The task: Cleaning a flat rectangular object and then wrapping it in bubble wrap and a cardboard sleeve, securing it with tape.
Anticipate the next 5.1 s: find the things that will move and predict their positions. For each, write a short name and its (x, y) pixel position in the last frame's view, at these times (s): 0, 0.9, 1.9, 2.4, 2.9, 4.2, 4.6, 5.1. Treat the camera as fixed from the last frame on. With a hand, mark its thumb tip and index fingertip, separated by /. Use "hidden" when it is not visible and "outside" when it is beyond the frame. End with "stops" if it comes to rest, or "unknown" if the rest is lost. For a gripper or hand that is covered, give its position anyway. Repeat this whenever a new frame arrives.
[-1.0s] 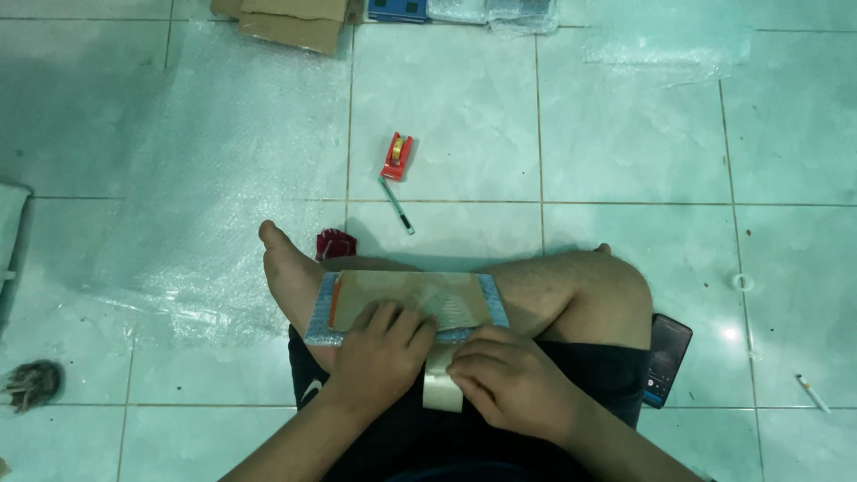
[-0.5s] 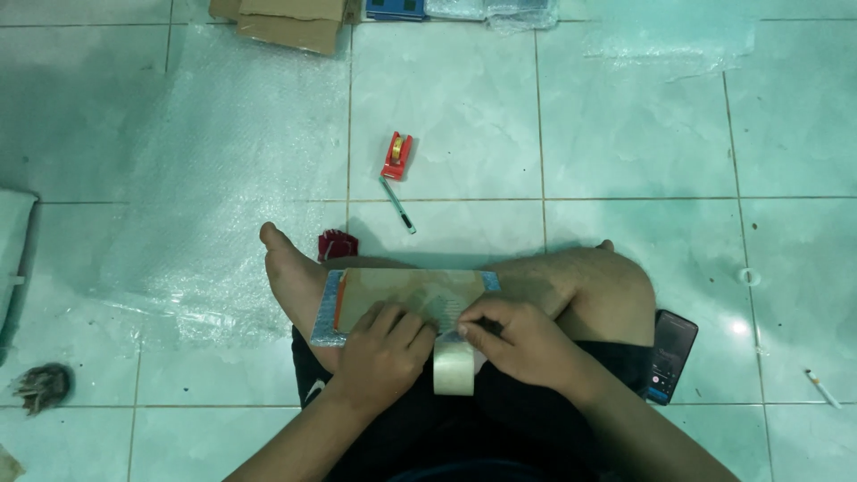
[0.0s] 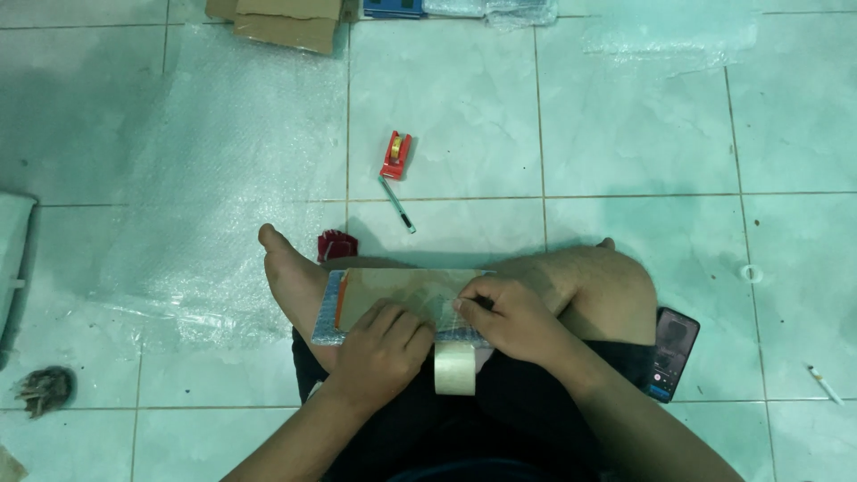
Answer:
bubble-wrapped package with cardboard sleeve: (407, 304) (411, 306) (416, 332) (414, 331) (415, 335) (417, 312) (427, 319) (425, 326)
roll of clear packing tape: (454, 368) (451, 379) (431, 445) (428, 446) (426, 448) (466, 383) stops
left hand: (423, 330)/(425, 331) (421, 340)/(421, 339) (428, 363)/(432, 362) (424, 352)/(427, 350) (427, 356)/(431, 355) (433, 342)/(433, 345) (441, 352)/(445, 346) (445, 359)/(447, 357)
right hand: (461, 308)/(460, 313) (458, 390)/(459, 383) (422, 457)/(439, 456) unknown

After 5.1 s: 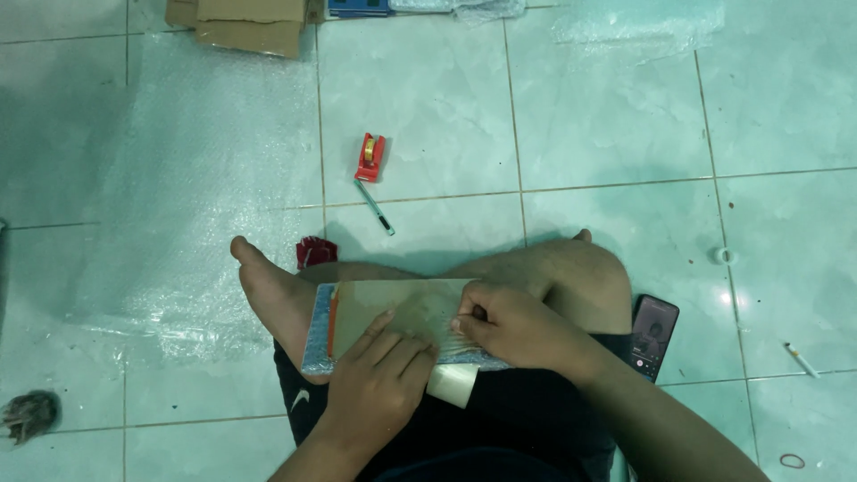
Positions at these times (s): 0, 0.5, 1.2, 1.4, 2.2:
bubble-wrapped package with cardboard sleeve: (410, 323) (415, 322) (419, 281) (409, 238) (421, 113)
roll of clear packing tape: (453, 382) (453, 382) (453, 382) (454, 277) (457, 167)
left hand: (430, 355)/(432, 353) (428, 357)/(435, 348) (430, 315)/(432, 307) (413, 248)/(417, 237) (408, 92)/(412, 82)
right hand: (459, 325)/(468, 331) (454, 326)/(448, 277) (487, 245)/(475, 224) (544, 216)/(527, 192) (458, 173)/(450, 175)

